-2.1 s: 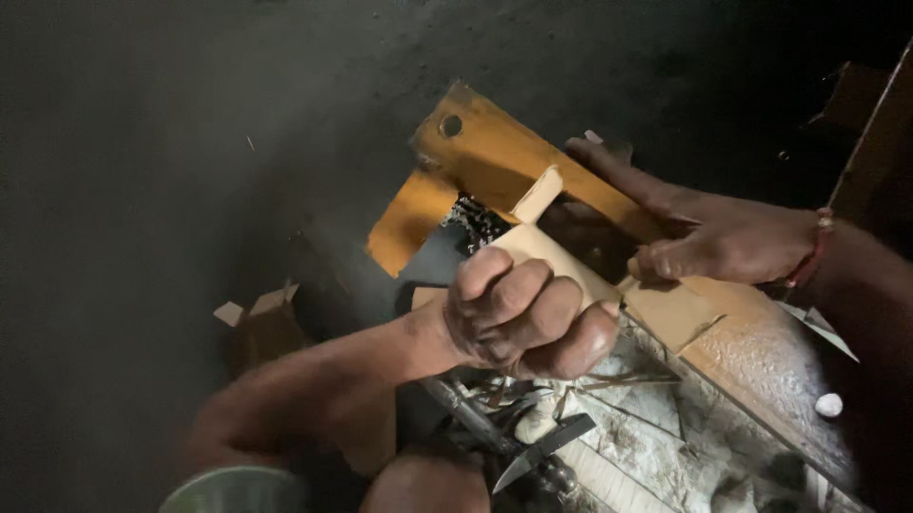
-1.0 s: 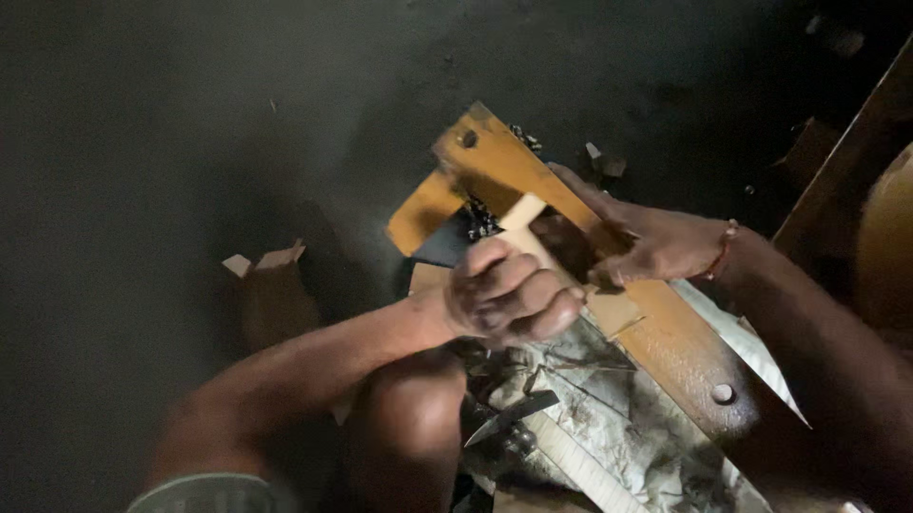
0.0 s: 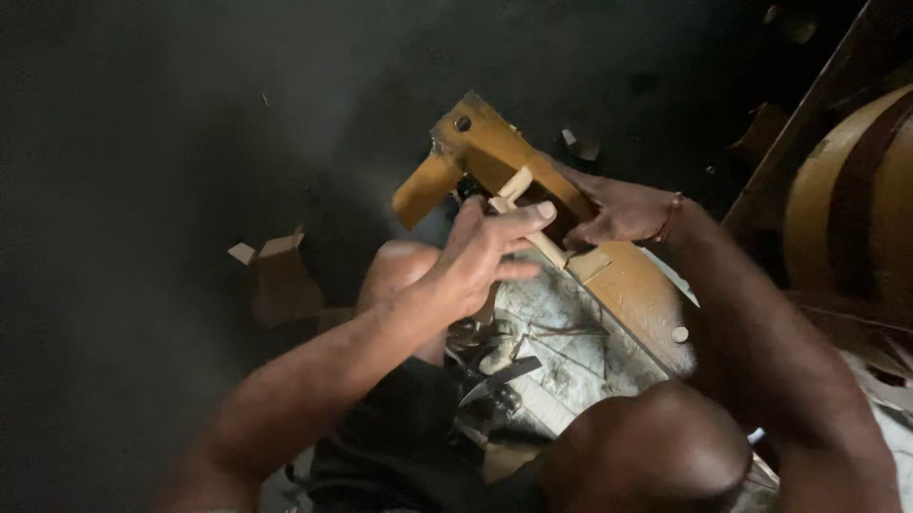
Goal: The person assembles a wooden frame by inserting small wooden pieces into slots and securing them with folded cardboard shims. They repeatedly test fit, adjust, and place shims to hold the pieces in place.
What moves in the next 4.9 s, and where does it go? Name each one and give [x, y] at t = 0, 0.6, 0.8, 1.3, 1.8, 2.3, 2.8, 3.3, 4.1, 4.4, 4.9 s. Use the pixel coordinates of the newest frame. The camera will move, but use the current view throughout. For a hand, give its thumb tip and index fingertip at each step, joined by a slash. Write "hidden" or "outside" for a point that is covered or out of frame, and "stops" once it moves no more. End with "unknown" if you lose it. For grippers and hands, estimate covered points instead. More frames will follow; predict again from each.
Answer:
cardboard shim with two narrow flaps: [539, 239] [483, 250] [496, 255] [502, 249] [514, 246] [521, 253] [516, 244] [527, 246] [552, 257] [559, 260] [541, 222]
left hand: [525, 216]/[524, 208] [452, 263]/[474, 218] [478, 273]/[481, 246] [482, 267]/[461, 252] [519, 243]/[517, 238] [523, 232]/[538, 240] [510, 227]/[514, 228] [504, 257]/[514, 242] [546, 264]/[563, 235] [550, 270]/[560, 248] [537, 263]/[558, 234]
right hand: [556, 241]/[525, 162] [523, 251]/[498, 182] [528, 250]/[499, 182] [526, 258]/[511, 201] [534, 256]/[504, 196] [534, 259]/[516, 199] [533, 249]/[507, 190] [538, 249]/[513, 200] [566, 245]/[531, 185] [565, 244]/[532, 204] [566, 234]/[532, 193]

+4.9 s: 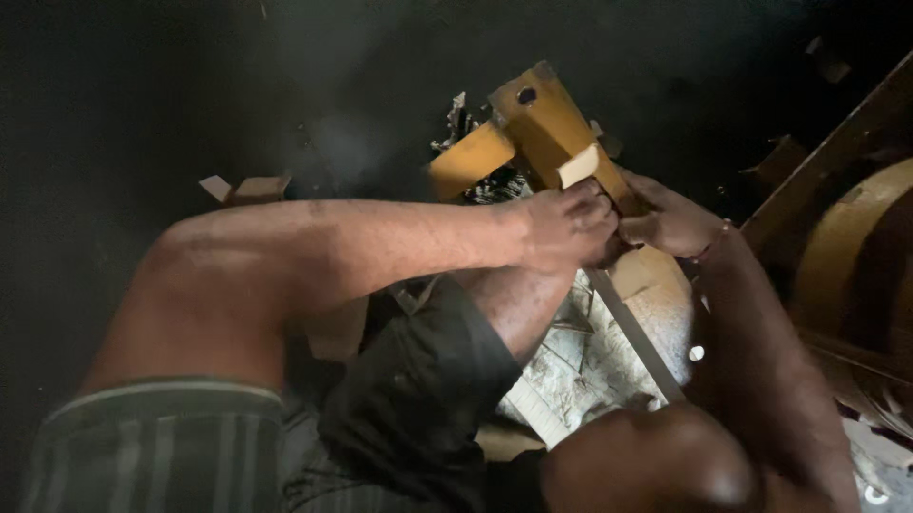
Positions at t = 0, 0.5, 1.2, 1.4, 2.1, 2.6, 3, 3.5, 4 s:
cardboard shim with two narrow flaps: [588, 214] [574, 225] [540, 230] [537, 220] [526, 219] [533, 217] [533, 212] [538, 211] [553, 232]
left hand: [572, 257]/[600, 230] [565, 271]/[585, 253] [559, 286]/[578, 261] [577, 275]/[602, 246] [568, 262]/[548, 263] [599, 285]/[587, 252] [579, 266]/[587, 250] [592, 264]/[561, 252] [570, 268]/[562, 214]
right hand: [619, 233]/[586, 181] [602, 237]/[571, 183] [573, 241]/[551, 183] [566, 219]/[558, 209] [551, 216]/[540, 191] [547, 242]/[540, 228] [552, 235]/[544, 224] [584, 257]/[557, 158] [591, 259]/[553, 167]

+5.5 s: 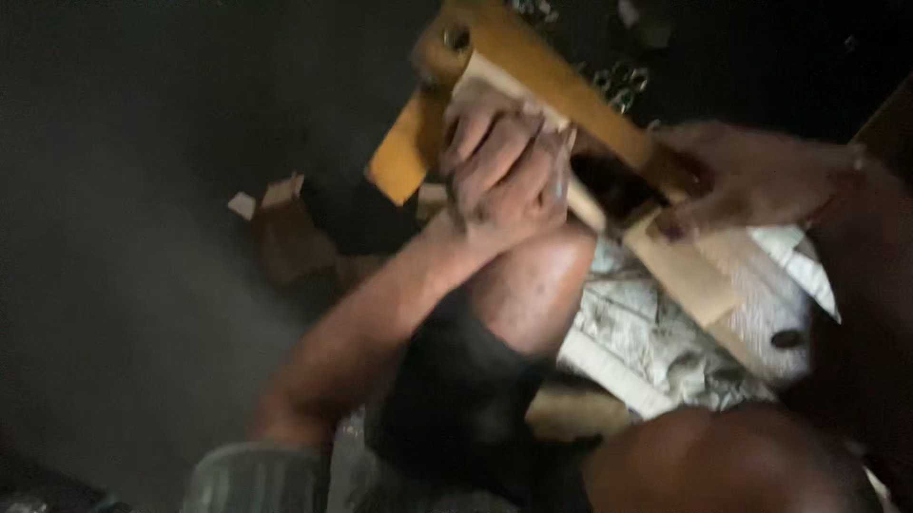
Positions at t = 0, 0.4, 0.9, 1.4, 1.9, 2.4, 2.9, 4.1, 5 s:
cardboard shim with two narrow flaps: [585, 207] [580, 181] [583, 173] [561, 199] [564, 198] [577, 413] [522, 440] [492, 394] [503, 328]
left hand: [563, 134]/[550, 131] [561, 135]/[528, 91] [568, 134]/[559, 104] [570, 120]/[551, 62] [532, 117]/[558, 63] [465, 292]/[483, 249] [382, 398]/[410, 362] [444, 319]/[462, 326] [489, 235]/[501, 273]
right hand: [647, 243]/[612, 187] [634, 194]/[601, 122] [643, 197]/[613, 143] [683, 192]/[674, 65] [680, 263]/[707, 158] [744, 372]/[767, 304] [658, 367]/[630, 351] [608, 391]/[604, 333] [598, 386]/[582, 358]

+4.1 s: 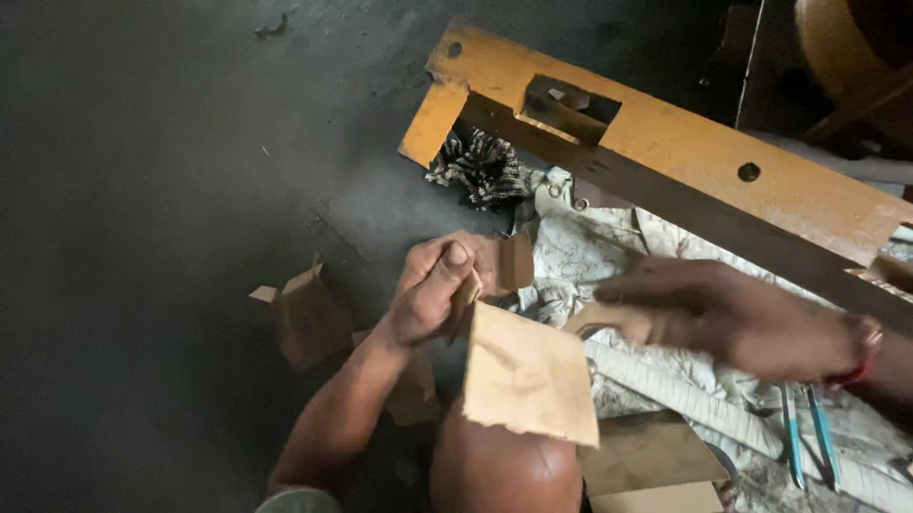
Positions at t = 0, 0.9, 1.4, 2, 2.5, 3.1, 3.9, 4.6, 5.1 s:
cardboard shim with two narrow flaps: [528, 370] [522, 308] [585, 336] [562, 321] [554, 331] [565, 333] [565, 265] [576, 160] [568, 156]
left hand: [465, 255]/[483, 286] [489, 229]/[507, 263] [523, 223]/[532, 252] [552, 333]/[547, 238] [558, 356]/[579, 307] [560, 352]/[595, 285] [554, 299]/[533, 209] [541, 157]/[552, 80] [545, 140]/[537, 79]
right hand: [642, 339]/[619, 305] [629, 327]/[604, 311] [636, 308]/[598, 302] [590, 323]/[595, 300] [587, 346]/[591, 336] [607, 358]/[609, 340] [604, 306]/[623, 261] [640, 155]/[652, 106] [615, 163]/[626, 117]

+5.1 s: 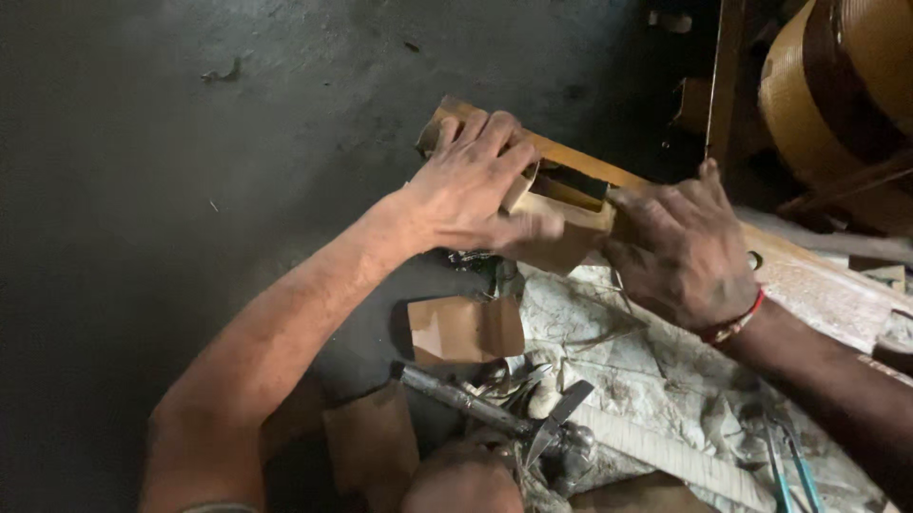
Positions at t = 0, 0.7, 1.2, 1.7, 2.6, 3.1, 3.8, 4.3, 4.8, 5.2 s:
cardboard shim with two narrow flaps: [559, 231] [549, 239] [582, 247] [545, 206] [501, 183] hidden hidden [865, 406] stops
left hand: [535, 215]/[523, 153] [563, 195]/[565, 115] [565, 278]/[584, 210] [510, 231]/[510, 208] [488, 212]/[510, 150] unknown
right hand: [607, 239]/[617, 195] [593, 275]/[612, 173] [776, 413]/[820, 325] [791, 501]/[793, 472] outside outside outside outside outside outside

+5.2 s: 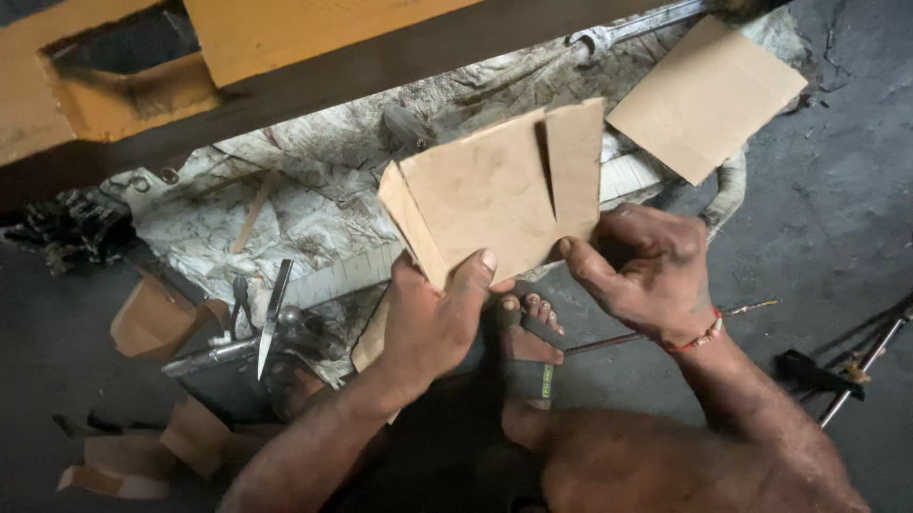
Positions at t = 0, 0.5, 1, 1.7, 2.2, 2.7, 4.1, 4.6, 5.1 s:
cardboard sheet with slit sides: [492, 192] [481, 221] [465, 203] [452, 208] [465, 198] [524, 165] [184, 130] outside [183, 101]
left hand: [486, 254]/[501, 237] [493, 291]/[512, 294] [470, 242]/[480, 232] [457, 251]/[464, 218] [453, 230]/[461, 205] [457, 231]/[488, 227] [202, 60]/outside [109, 105]/outside [210, 99]/[203, 30]
right hand: [570, 242]/[594, 247] [556, 248]/[566, 247] [543, 241]/[547, 239] [524, 249]/[517, 240] [524, 239]/[523, 241] [555, 245]/[543, 230] unknown

